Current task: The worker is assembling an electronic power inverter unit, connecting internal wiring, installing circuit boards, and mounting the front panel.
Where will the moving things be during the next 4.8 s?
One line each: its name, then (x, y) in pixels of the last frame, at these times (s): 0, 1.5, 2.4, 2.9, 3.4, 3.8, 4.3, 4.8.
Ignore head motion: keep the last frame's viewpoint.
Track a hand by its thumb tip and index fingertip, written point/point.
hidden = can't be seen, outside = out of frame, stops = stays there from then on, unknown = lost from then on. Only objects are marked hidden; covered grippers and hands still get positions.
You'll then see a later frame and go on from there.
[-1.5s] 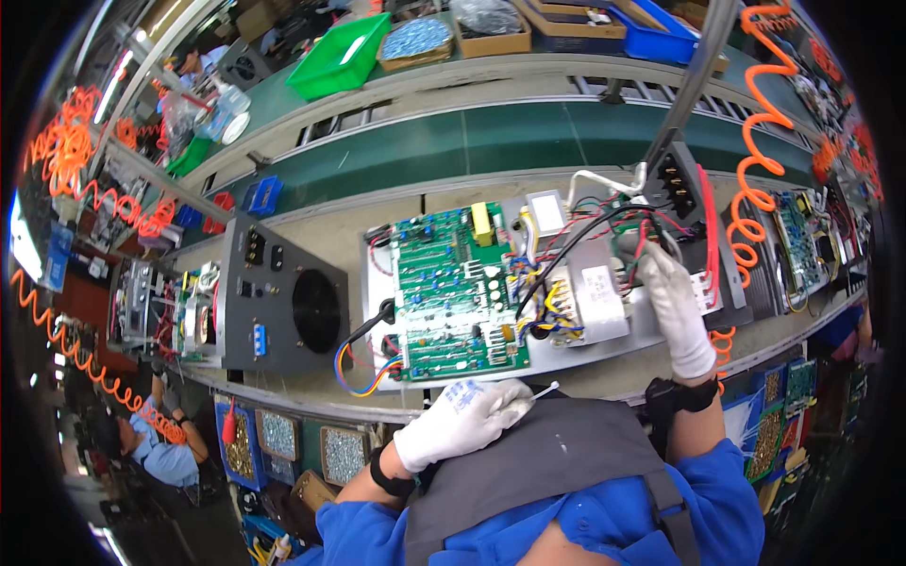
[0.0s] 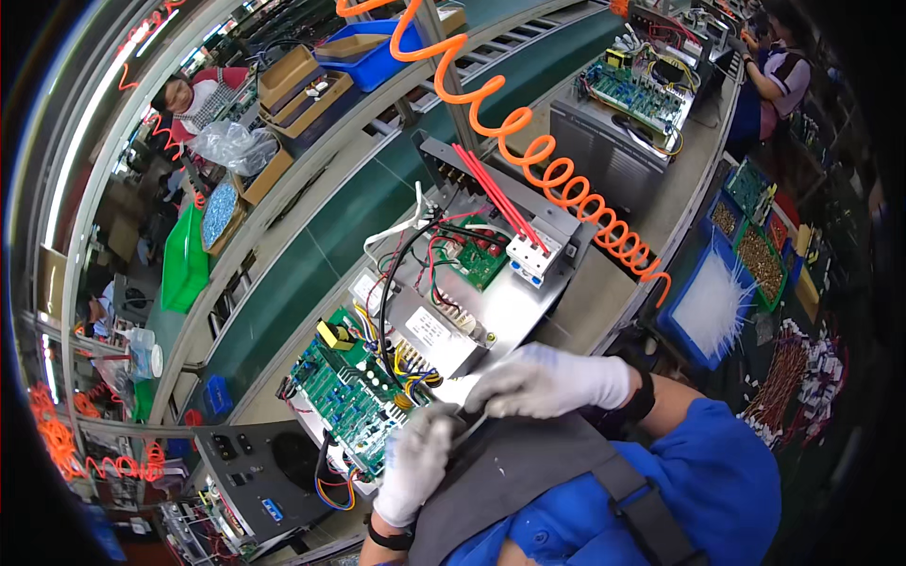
open inverter chassis with circuit boards: (418, 328) (418, 328) (418, 328) (418, 328) (418, 328) (417, 339) (419, 325) (399, 301)
left hand: (437, 424)/(445, 414) (433, 324)/(434, 280) (392, 263)/(397, 246) (350, 249)/(353, 234) (268, 440)/(259, 422) (303, 406)/(273, 382) (281, 412)/(296, 396) (317, 446)/(326, 429)
right hand: (494, 403)/(478, 398) (726, 300)/(734, 292) (483, 303)/(462, 255) (486, 302)/(462, 253) (587, 218)/(582, 182) (585, 183)/(577, 174) (554, 169)/(534, 179) (439, 87)/(438, 89)

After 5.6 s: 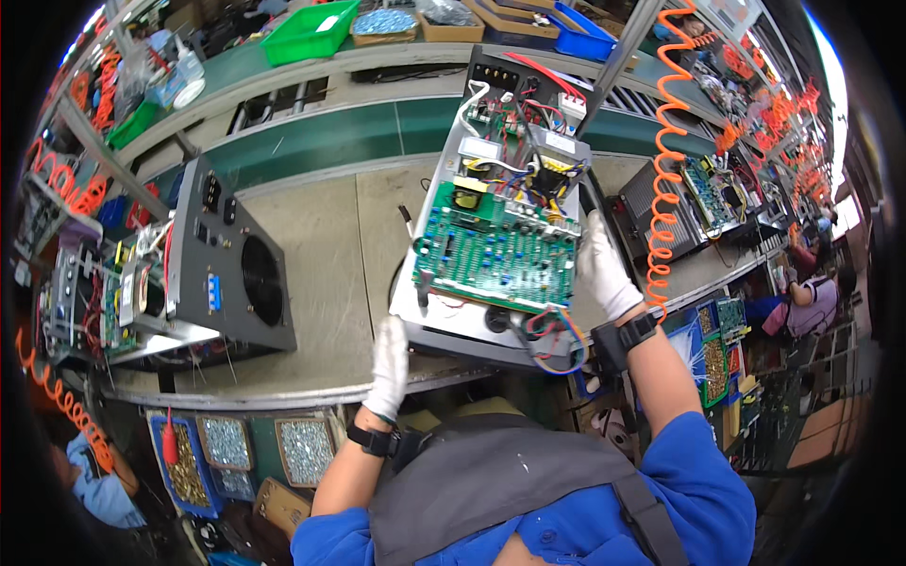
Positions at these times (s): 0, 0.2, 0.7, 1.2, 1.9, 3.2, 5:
open inverter chassis with circuit boards: (507, 219) (479, 240) (514, 343) stops
gray MIG400I front control panel: hidden hidden outside outside outside (523, 558) (593, 225)
left hand: (392, 325)/(404, 327) (453, 384)/(432, 364) outside outside unknown
right hand: (590, 230)/(578, 219) (542, 232)/(527, 237) (380, 403)/(319, 357) outside outside (576, 497)/(546, 473) (678, 213)/(668, 163)

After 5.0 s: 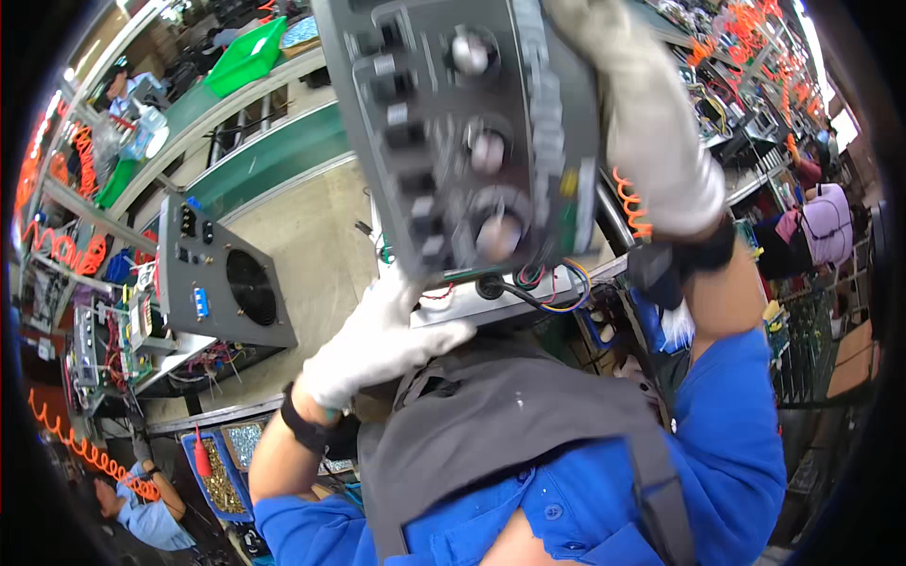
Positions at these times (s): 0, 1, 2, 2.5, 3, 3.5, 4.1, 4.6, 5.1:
gray MIG400I front control panel: (460, 113) (487, 391) (485, 363) (504, 357) (503, 342) (523, 329) (499, 345) (492, 348) (490, 346)
red and black wire bundle with white connectors: hidden (503, 334) (486, 320) (529, 294) (537, 312) (546, 337) (533, 329) (511, 340) (516, 330)
left hand: (459, 319)/(454, 261) (393, 383)/(405, 345) (387, 353)/(381, 310) (523, 331)/(516, 256) (495, 399)/(509, 375) (519, 338)/(526, 316) (487, 385)/(499, 357) (474, 379)/(481, 346) (474, 380)/(490, 342)
right hand: (578, 83)/(547, 35) (546, 443)/(525, 417) (640, 219)/(610, 207) (571, 366)/(564, 356) (567, 249)/(555, 237) (656, 368)/(634, 363) (587, 283)/(582, 274) (542, 328)/(542, 318) (520, 300)/(528, 293)

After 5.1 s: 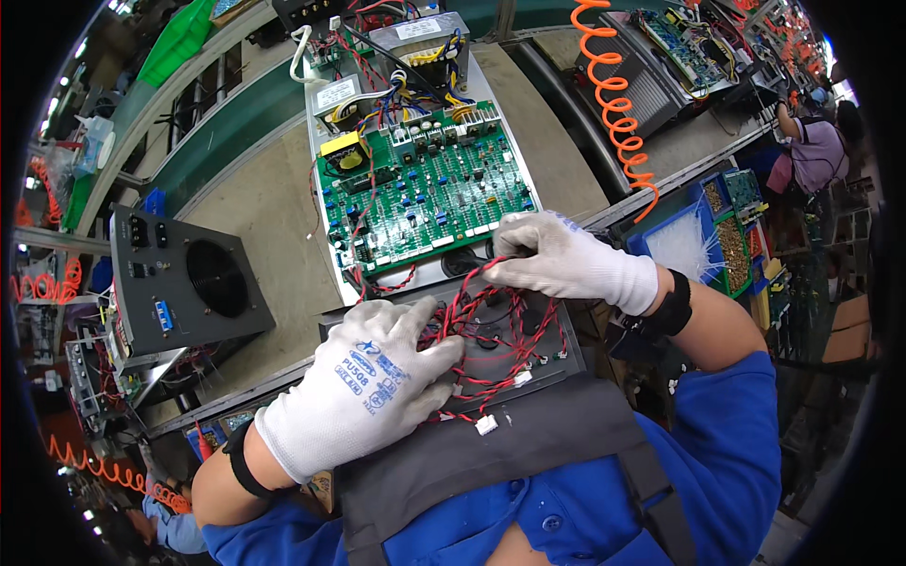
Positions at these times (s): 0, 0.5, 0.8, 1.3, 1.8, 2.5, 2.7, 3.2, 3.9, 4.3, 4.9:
red and black wire bundle with white connectors: (488, 325) (473, 324) (450, 296) (445, 293) (466, 265) (473, 268) (470, 270) (468, 282) (467, 290) (467, 288) (468, 281)
left hand: (439, 393)/(455, 346) (420, 401)/(458, 344) (407, 382)/(377, 280) (396, 389)/(364, 277) (443, 277)/(438, 230) (472, 221)/(470, 227) (429, 190)/(437, 191) (479, 194)/(480, 188) (419, 207)/(438, 210) (419, 201)/(441, 207) (434, 198)/(432, 174)
right hand: (492, 285)/(503, 274) (462, 296)/(445, 279) (454, 246)/(458, 234) (447, 245)/(438, 233) (450, 220)/(464, 212) (507, 188)/(492, 190) (533, 135)/(503, 137) (506, 202)/(482, 152) (507, 215)/(504, 211) (509, 221)/(507, 216) (464, 174)/(459, 167)

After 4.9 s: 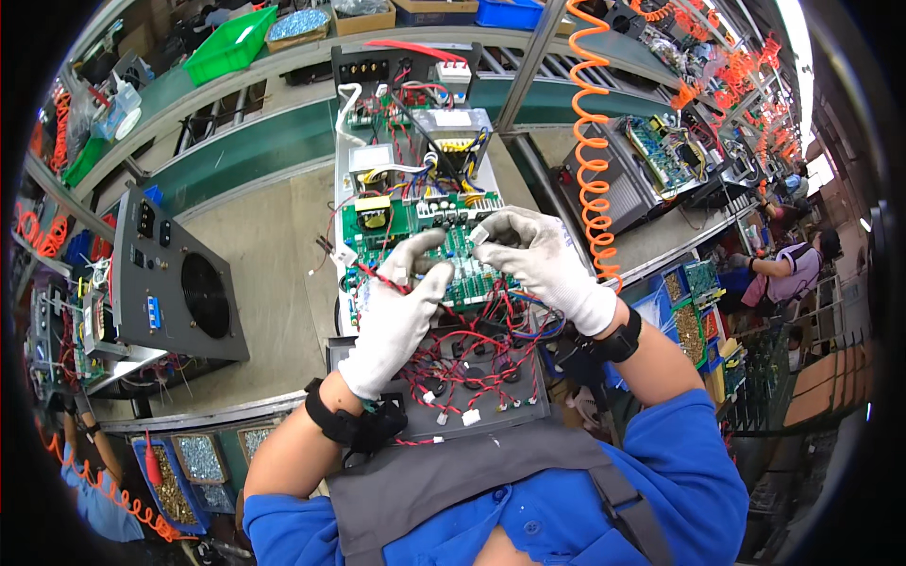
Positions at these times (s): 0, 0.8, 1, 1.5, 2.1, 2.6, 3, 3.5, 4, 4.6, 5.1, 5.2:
red and black wire bundle with white connectors: (467, 337) (459, 349) (459, 348) (474, 339) (469, 337) (478, 344) (472, 344) (464, 344) (459, 354) (467, 357) (466, 367) (472, 362)
left hand: (450, 266)/(449, 246) (428, 298)/(428, 281) (425, 294)/(425, 278) (470, 278)/(468, 278) (448, 248)/(444, 226) (432, 271)/(422, 236) (435, 275)/(413, 236) (414, 255)/(418, 244) (424, 256)/(424, 250) (337, 337)/(339, 308) (334, 389)/(336, 374) (336, 399)/(340, 384)
right hand: (477, 250)/(473, 244) (482, 299)/(485, 286) (483, 299)/(486, 287) (466, 254)/(456, 249) (484, 244)/(481, 243) (517, 238)/(522, 231) (515, 227)/(515, 228) (449, 269)/(436, 229) (435, 287)/(434, 270) (484, 303)/(478, 292) stops

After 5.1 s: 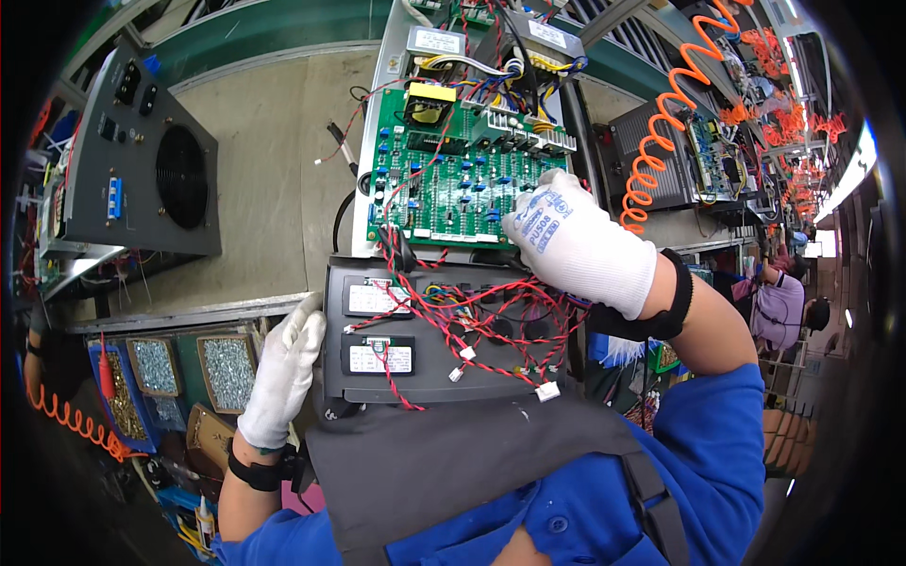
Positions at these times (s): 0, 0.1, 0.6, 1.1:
gray MIG400I front control panel: (446, 337) (451, 343) (459, 352) (472, 358)
red and black wire bundle with white connectors: (488, 314) (496, 310) (497, 313) (518, 298)
left hand: (328, 316)/(328, 292) (329, 330)/(331, 306) (339, 342)/(341, 313) (388, 169)/(380, 185)
right hand: (531, 246)/(524, 235) (530, 248)/(523, 238) (551, 318)/(532, 281) (592, 225)/(577, 222)

